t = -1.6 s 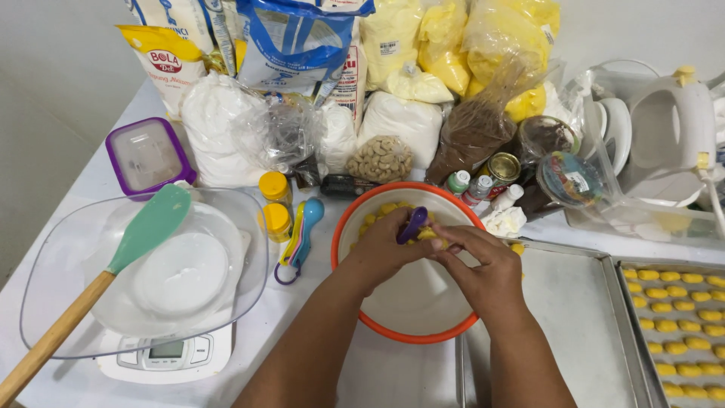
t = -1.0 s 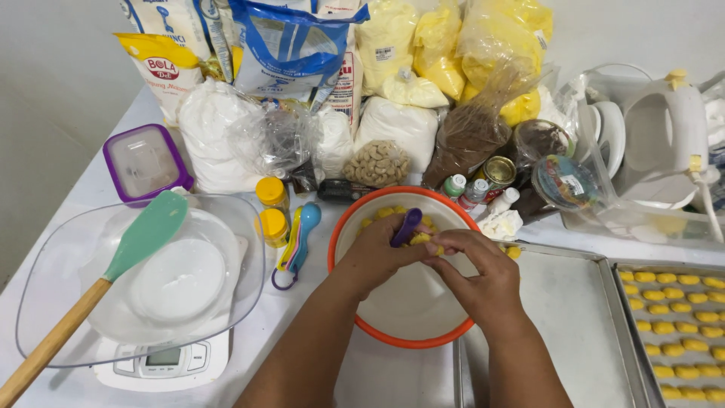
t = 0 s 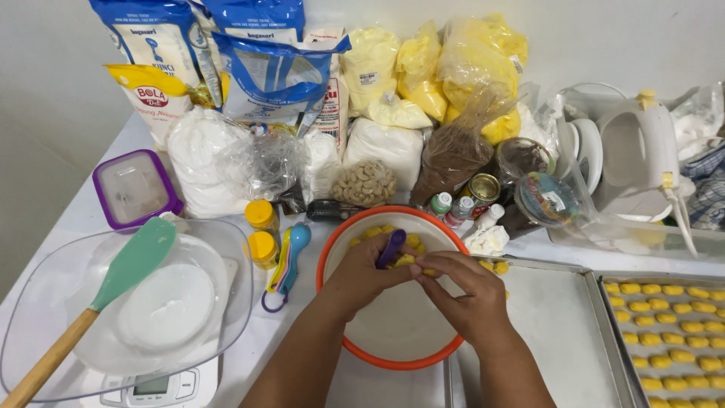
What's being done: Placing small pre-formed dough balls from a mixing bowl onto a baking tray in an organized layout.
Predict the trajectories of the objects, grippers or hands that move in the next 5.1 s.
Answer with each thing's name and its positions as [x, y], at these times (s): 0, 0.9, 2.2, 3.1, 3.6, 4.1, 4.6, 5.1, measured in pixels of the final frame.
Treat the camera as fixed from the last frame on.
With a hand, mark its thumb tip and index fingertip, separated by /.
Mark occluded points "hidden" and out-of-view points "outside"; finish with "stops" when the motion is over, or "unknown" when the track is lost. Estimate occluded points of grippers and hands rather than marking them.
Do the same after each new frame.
purple measuring spoon: [391, 248] [408, 270] [403, 261] [395, 254] [394, 250] [403, 248] stops
yellow dough ball: [421, 266] [461, 239] [453, 251] [428, 258] [429, 258] [419, 260] [417, 259] [416, 253]
yellow dough lump: hidden [417, 283] [409, 328] stops
left hand: [420, 268]/[414, 256] [431, 298]/[426, 280] [417, 267]/[414, 277] [412, 258]/[410, 268] [414, 252]/[412, 265] [402, 236]/[415, 260] [401, 239]/[408, 244] [400, 239]/[416, 246]
right hand: [415, 274]/[416, 264] [473, 246]/[468, 235] [444, 255]/[453, 242] [427, 265]/[429, 249] [422, 265]/[428, 238] [420, 264]/[417, 248] [416, 266]/[413, 247] [421, 262]/[418, 247]

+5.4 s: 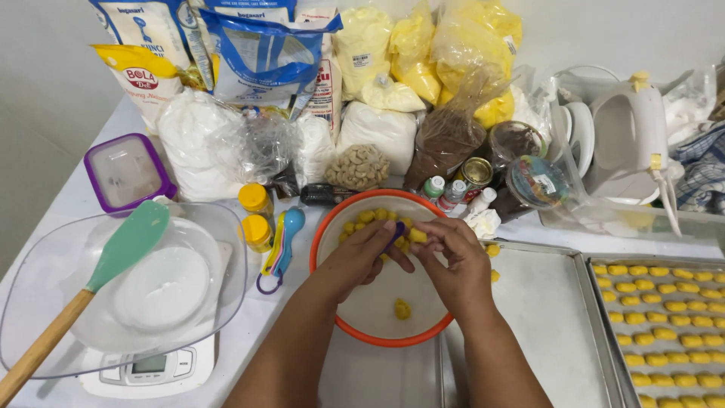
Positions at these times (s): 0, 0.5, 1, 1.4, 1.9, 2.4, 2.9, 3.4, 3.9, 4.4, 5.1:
purple measuring spoon: [397, 231] [393, 250] [384, 267] [383, 263] [380, 254] [378, 246] [399, 258] [393, 255] [392, 253] [389, 256] [382, 257]
yellow dough ball: [418, 236] [405, 236] [406, 239] [406, 241] [394, 224] hidden hidden hidden hidden hidden hidden
tiny yellow dough scrap: hidden hidden hidden hidden [421, 236] [382, 313] stops
left hand: [392, 220]/[407, 229] [401, 224]/[414, 236] [403, 239]/[416, 248] [403, 233]/[419, 244] [393, 224]/[404, 237] [386, 216]/[402, 231] [408, 239]/[424, 252] [404, 233]/[415, 258] [402, 229]/[413, 252] [403, 227]/[414, 251] [400, 227]/[408, 246]
right hand: [416, 245]/[420, 223] [412, 242]/[408, 224] [407, 243]/[404, 238] [407, 246]/[408, 233] [423, 240]/[420, 235] [411, 260]/[407, 251] [412, 244]/[412, 235] [411, 244]/[413, 232] [408, 242]/[409, 229] [410, 239]/[408, 229] [408, 240]/[401, 227]

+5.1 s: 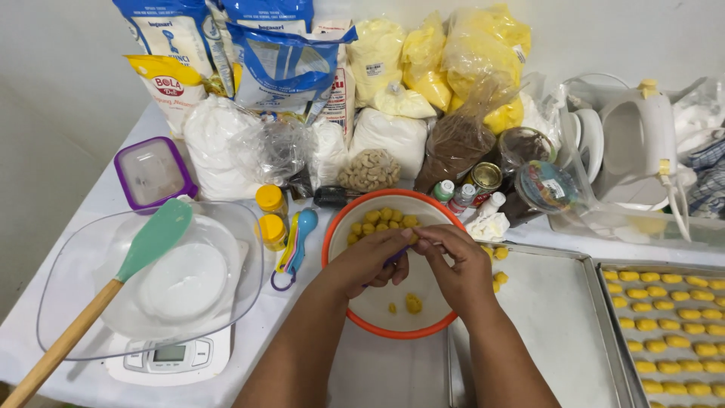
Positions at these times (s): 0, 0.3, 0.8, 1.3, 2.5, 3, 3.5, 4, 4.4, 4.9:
purple measuring spoon: [394, 257] [387, 234] [378, 201] [393, 233] [391, 257] [392, 257] [392, 262] [392, 263] [399, 256] [394, 251]
orange-rimmed mixing bowl: [398, 263] [398, 263] [397, 266] [391, 311] stops
yellow dough ball: hidden hidden hidden [399, 223] [406, 247] [407, 245] [410, 248] [409, 251] [468, 225] [499, 260]
left hand: [412, 228]/[419, 248] [400, 219]/[408, 227] [394, 213]/[377, 205] [393, 214]/[413, 223] [398, 226]/[404, 249] [399, 233]/[409, 255] [401, 228]/[411, 253] [400, 230]/[408, 254] [399, 229]/[421, 249] [393, 226]/[417, 240]
right hand: [420, 242]/[413, 229] [442, 247]/[436, 215] [436, 236]/[439, 191] [436, 214]/[431, 188] [417, 228]/[411, 218] [423, 226]/[419, 220] [398, 251]/[409, 224] [405, 244]/[409, 227] [481, 215]/[474, 202] [506, 251]/[504, 247]

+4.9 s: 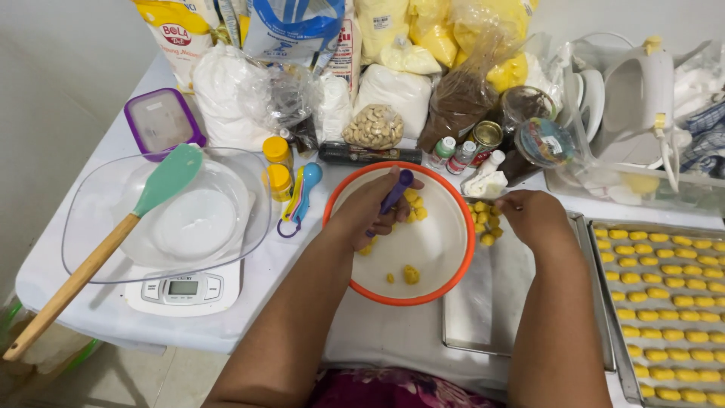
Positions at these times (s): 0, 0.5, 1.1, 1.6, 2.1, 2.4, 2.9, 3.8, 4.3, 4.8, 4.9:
purple measuring spoon: [397, 192] [395, 191] [404, 204] [405, 214] [401, 209] [399, 206] [381, 229] [405, 212] stops
yellow dough lump: [410, 274] [408, 272] [424, 191] [424, 191] [416, 186] [412, 183] [408, 176] [416, 183] [420, 188] [426, 194] [428, 194]
small yellow dough piece: hidden hidden hidden hidden hidden [440, 186] [430, 214] [415, 259] stops
left hand: [397, 165]/[419, 183] [395, 162]/[420, 182] [412, 182]/[421, 198] [423, 191]/[427, 196] [419, 188]/[428, 196] [409, 178]/[419, 183] [405, 173]/[416, 185] [417, 189]/[426, 198] [417, 186]/[429, 189] [424, 173]/[429, 206] [424, 179]/[428, 207]
right hand: [503, 204]/[502, 201] [415, 280]/[405, 270] [416, 201]/[423, 175] [416, 200]/[429, 174] [420, 198]/[423, 187] [442, 191]/[442, 175] [413, 242]/[410, 239] [417, 198]/[416, 187] [429, 194]/[431, 183] [418, 202]/[433, 187] [422, 198]/[431, 191]

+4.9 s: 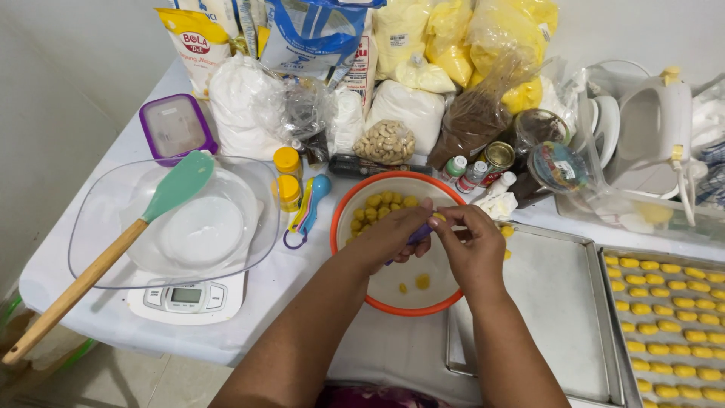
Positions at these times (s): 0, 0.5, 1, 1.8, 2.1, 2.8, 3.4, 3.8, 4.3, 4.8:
purple measuring spoon: [419, 233] [419, 233] [417, 231] [397, 207] [409, 220] [414, 226] [415, 230] [412, 227] [408, 207] [407, 206]
yellow dough lump: [438, 216] [435, 215] [436, 216] [407, 185] [422, 202] [430, 208] [435, 213] [434, 207] [506, 205] hidden
tiny yellow dough scrap: [402, 288] [402, 288] [402, 288] [428, 228] [440, 202] hidden hidden hidden hidden hidden
left hand: [435, 202]/[437, 229] [434, 211]/[443, 220] [429, 206]/[439, 224] [399, 182]/[413, 186] [415, 196]/[426, 199] [425, 202]/[434, 212] [429, 192]/[437, 223] [426, 192]/[429, 222] [407, 186]/[426, 198] [405, 185]/[424, 195]
right hand: [431, 219]/[440, 213] [435, 219]/[441, 214] [426, 227]/[441, 204] [406, 284]/[397, 283] [436, 208]/[446, 196] [444, 207]/[443, 194] [420, 220]/[433, 199] [422, 214]/[430, 191] [508, 205]/[509, 190] [483, 212]/[481, 206]

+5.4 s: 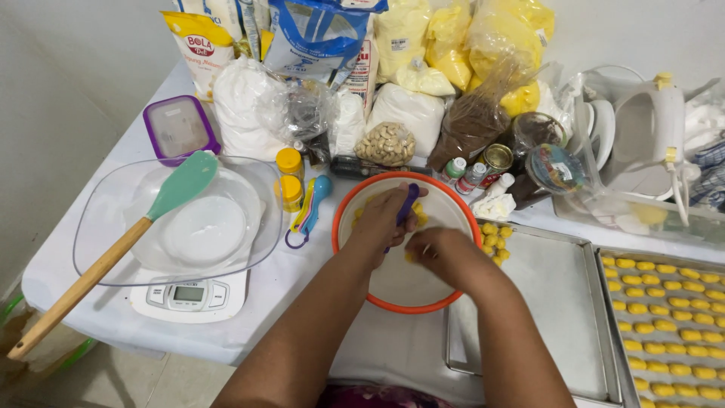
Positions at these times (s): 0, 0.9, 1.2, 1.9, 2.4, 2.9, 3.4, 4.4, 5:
purple measuring spoon: [407, 204] [411, 207] [397, 197] [376, 193] [384, 220] [401, 249] [328, 258] [313, 253] [319, 267]
orange-rimmed mixing bowl: [406, 241] [406, 241] [406, 241] [408, 242] [386, 231] [389, 230] [389, 230] [387, 230] [397, 239]
small yellow dough piece: [411, 255] [522, 194] [491, 213] hidden hidden hidden hidden hidden hidden
left hand: [406, 184]/[425, 192] [412, 187]/[429, 199] [390, 178]/[414, 179] [368, 171]/[394, 174] [379, 202]/[402, 203] [400, 236]/[421, 235] [354, 263]/[344, 244] [339, 259]/[309, 226] [348, 280]/[332, 233]
right hand: [420, 259]/[408, 248] [529, 198]/[528, 186] [485, 217]/[491, 200] [460, 229]/[462, 210] [452, 262]/[468, 226] [444, 365]/[465, 361] [466, 343]/[479, 358] [463, 291]/[465, 258] [448, 269]/[445, 242]

